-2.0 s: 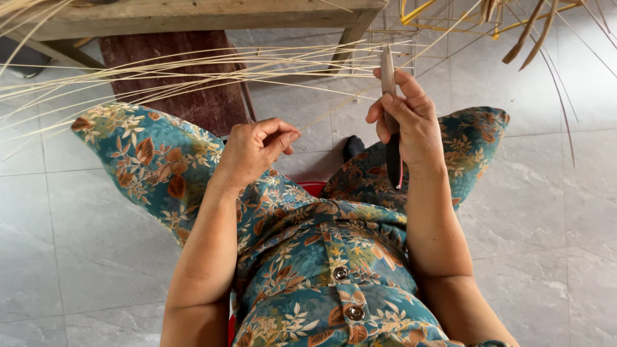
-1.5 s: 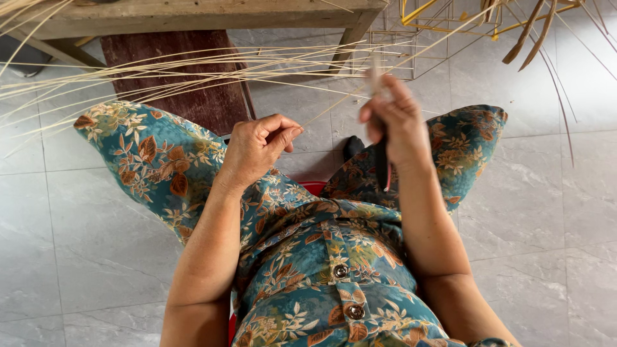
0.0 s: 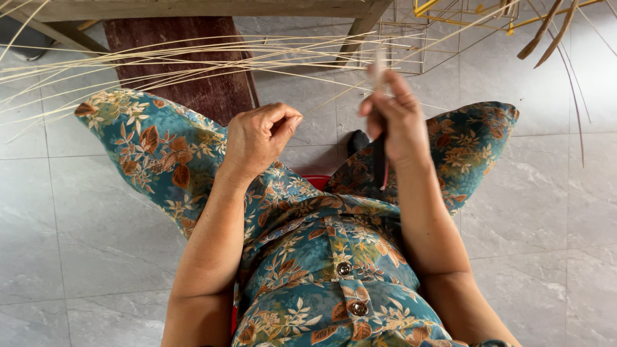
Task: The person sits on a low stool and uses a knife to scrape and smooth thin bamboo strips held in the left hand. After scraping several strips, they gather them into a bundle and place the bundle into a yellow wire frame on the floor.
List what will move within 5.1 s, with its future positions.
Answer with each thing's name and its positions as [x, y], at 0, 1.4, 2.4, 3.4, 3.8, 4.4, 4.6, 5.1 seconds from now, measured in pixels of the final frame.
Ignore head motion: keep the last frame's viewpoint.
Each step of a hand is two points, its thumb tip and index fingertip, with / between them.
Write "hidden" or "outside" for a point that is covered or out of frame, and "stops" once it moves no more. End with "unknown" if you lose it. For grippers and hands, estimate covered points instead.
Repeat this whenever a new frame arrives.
knife with black handle: [379, 118] [349, 136] [354, 128] [385, 119] [366, 132] [408, 114] [372, 127] [402, 117]
thin bamboo strip: [400, 64] [384, 66] [403, 68] [405, 76] [409, 79] [333, 116] [313, 117] [267, 129]
left hand: [300, 119]/[297, 119] [290, 128]/[294, 132] [315, 107]/[309, 87] [300, 117]/[302, 116] [298, 120]/[301, 118] [249, 169]/[242, 163] [266, 144]/[269, 134] [269, 128]/[278, 129]
right hand: [374, 93]/[368, 72] [339, 114]/[331, 93] [357, 103]/[356, 77] [385, 95]/[379, 77] [365, 109]/[360, 89] [416, 91]/[411, 65] [373, 102]/[370, 80] [408, 87]/[405, 64]

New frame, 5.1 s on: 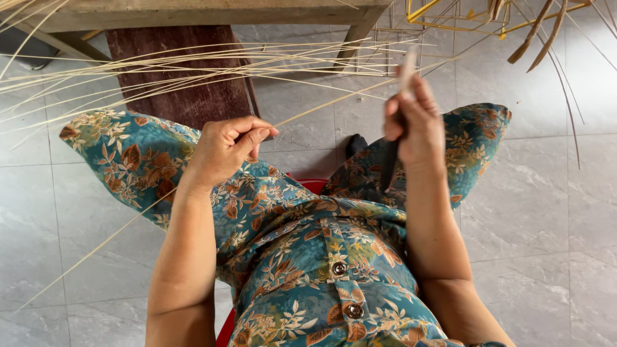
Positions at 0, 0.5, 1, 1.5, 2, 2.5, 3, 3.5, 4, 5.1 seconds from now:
knife with black handle: [397, 119] [361, 134] [353, 144] [398, 118] [331, 150] [387, 124] [378, 128] [346, 144] [347, 142] [412, 117]
thin bamboo strip: [265, 131] [266, 140] [263, 145] [260, 145] [260, 137] [258, 142] [257, 142] [270, 151] [275, 148] [211, 126]
left hand: [267, 130]/[276, 132] [273, 139]/[280, 140] [275, 143]/[281, 144] [272, 141]/[279, 144] [289, 132]/[287, 125] [287, 133]/[288, 128] [288, 134]/[290, 130] [295, 141]/[301, 144] [287, 143]/[294, 155] [213, 129]/[220, 131]
right hand: [403, 90]/[399, 67] [355, 111]/[349, 93] [344, 123]/[338, 100] [401, 90]/[396, 67] [319, 128]/[309, 110] [390, 95]/[386, 70] [377, 95]/[367, 85] [334, 123]/[323, 113] [339, 122]/[328, 103] [421, 84]/[413, 73]

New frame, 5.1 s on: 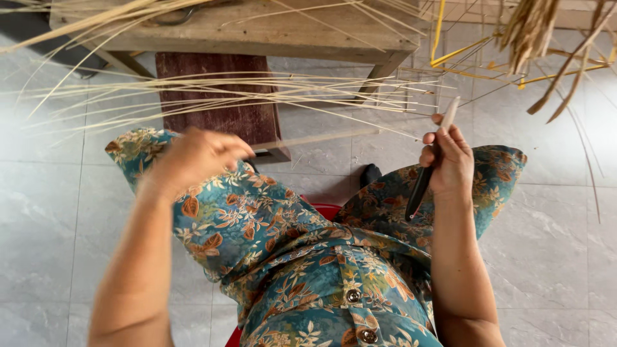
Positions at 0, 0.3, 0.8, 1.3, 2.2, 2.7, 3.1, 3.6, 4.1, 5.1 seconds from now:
knife with black handle: [432, 158] [405, 155] [385, 161] [370, 170] [362, 166] [363, 167] [362, 170] [349, 167] [376, 166] [353, 193]
thin bamboo strip: [241, 149] [208, 84] [212, 87] hidden hidden hidden hidden hidden hidden hidden
thin bamboo strip: hidden hidden hidden hidden outside outside [244, 73] [290, 150] [268, 177] [279, 171]
left hand: [243, 153]/[248, 155] [205, 87]/[204, 88] [220, 86]/[223, 85] [259, 14]/[254, 9] outside outside [238, 69]/[236, 66] [258, 161]/[256, 155] [264, 177]/[269, 170] [256, 178]/[263, 173]
right hand: [442, 128]/[436, 117] [408, 127]/[398, 120] [383, 135]/[373, 131] [363, 146]/[353, 143] [354, 146]/[344, 145] [361, 140]/[348, 142] [355, 146]/[344, 137] [341, 149]/[332, 124] [375, 145]/[372, 127] [342, 177]/[336, 146]

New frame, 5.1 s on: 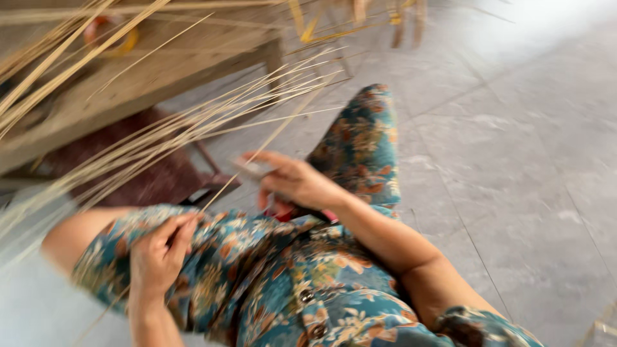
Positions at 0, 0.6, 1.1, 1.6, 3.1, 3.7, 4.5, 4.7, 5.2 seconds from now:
knife with black handle: [284, 191] [261, 177] [263, 170] [266, 174] [369, 115] [322, 143] [297, 163] [318, 144] [324, 140]
thin bamboo strip: [207, 205] [211, 179] [225, 172] [211, 181] [214, 206] [210, 200] [229, 192] [220, 201] [220, 200]
left hand: [192, 222]/[197, 213] [198, 193]/[199, 187] unknown
right hand: [266, 182]/[247, 156] [250, 166]/[236, 156] [253, 159]/[240, 153] [257, 164]/[242, 145] [362, 89]/[355, 73] [306, 127]/[297, 112] [292, 143]/[281, 130] [303, 129]/[291, 118] [316, 116]/[310, 107]

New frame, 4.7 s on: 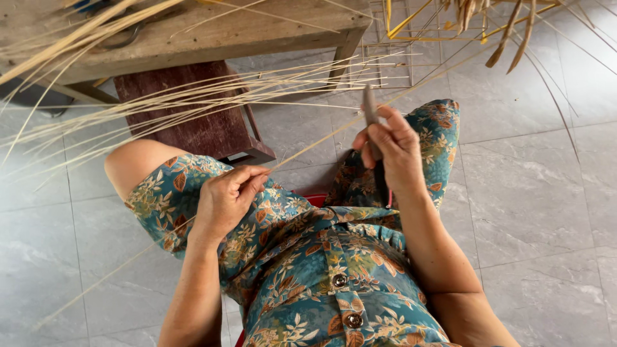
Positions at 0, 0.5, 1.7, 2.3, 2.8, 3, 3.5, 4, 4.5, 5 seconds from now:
knife with black handle: [376, 147] [382, 144] [329, 174] [347, 167] [401, 135] [409, 139] [366, 152] [392, 135] [366, 152] [398, 135]
thin bamboo strip: [268, 173] [268, 172] [268, 170] [271, 172] [294, 173] [301, 164] [308, 152] [316, 148] [338, 132] [346, 134]
left hand: [266, 176]/[269, 168] [269, 172]/[271, 165] [278, 169]/[279, 163] [278, 172]/[281, 162] [260, 194]/[269, 190] [250, 193]/[257, 184] [259, 187]/[266, 178] [249, 195]/[256, 192] [262, 188]/[268, 184] [255, 193]/[263, 189]
right hand: [367, 127]/[358, 113] [382, 119]/[379, 108] [321, 156]/[312, 141] [341, 151]/[334, 125] [405, 110]/[396, 97] [408, 118]/[401, 94] [355, 136]/[347, 120] [385, 117]/[378, 97] [352, 139]/[344, 125] [394, 114]/[384, 96]

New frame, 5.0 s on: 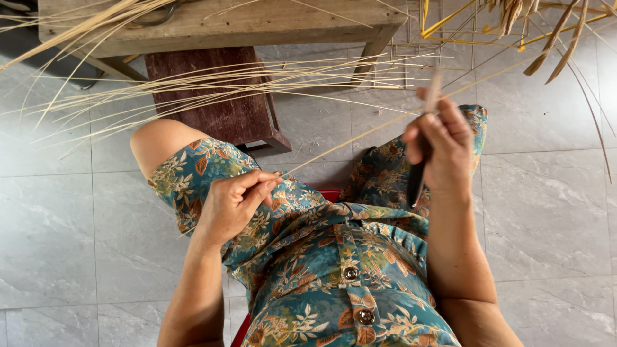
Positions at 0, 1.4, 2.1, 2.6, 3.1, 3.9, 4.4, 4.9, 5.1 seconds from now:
knife with black handle: [424, 138] [386, 152] [348, 169] [379, 148] [423, 135] [405, 143] [418, 140] [360, 160] [414, 139]
thin bamboo strip: [371, 131] [407, 102] [387, 99] [416, 89] [391, 114] [371, 125] [299, 154] [285, 164] [284, 162]
left hand: [274, 181]/[282, 178] [292, 165]/[296, 161] [282, 175]/[285, 174] [274, 180]/[276, 164] [229, 182]/[238, 174] [239, 185]/[248, 178] [251, 180]/[259, 176] [271, 175]/[279, 172] [254, 179]/[263, 176]
right hand: [422, 115]/[414, 96] [380, 135]/[375, 117] [347, 146]/[337, 135] [378, 124]/[371, 107] [429, 110]/[425, 95] [408, 117]/[403, 100] [426, 111]/[421, 96] [354, 137]/[345, 123] [423, 109]/[418, 94]

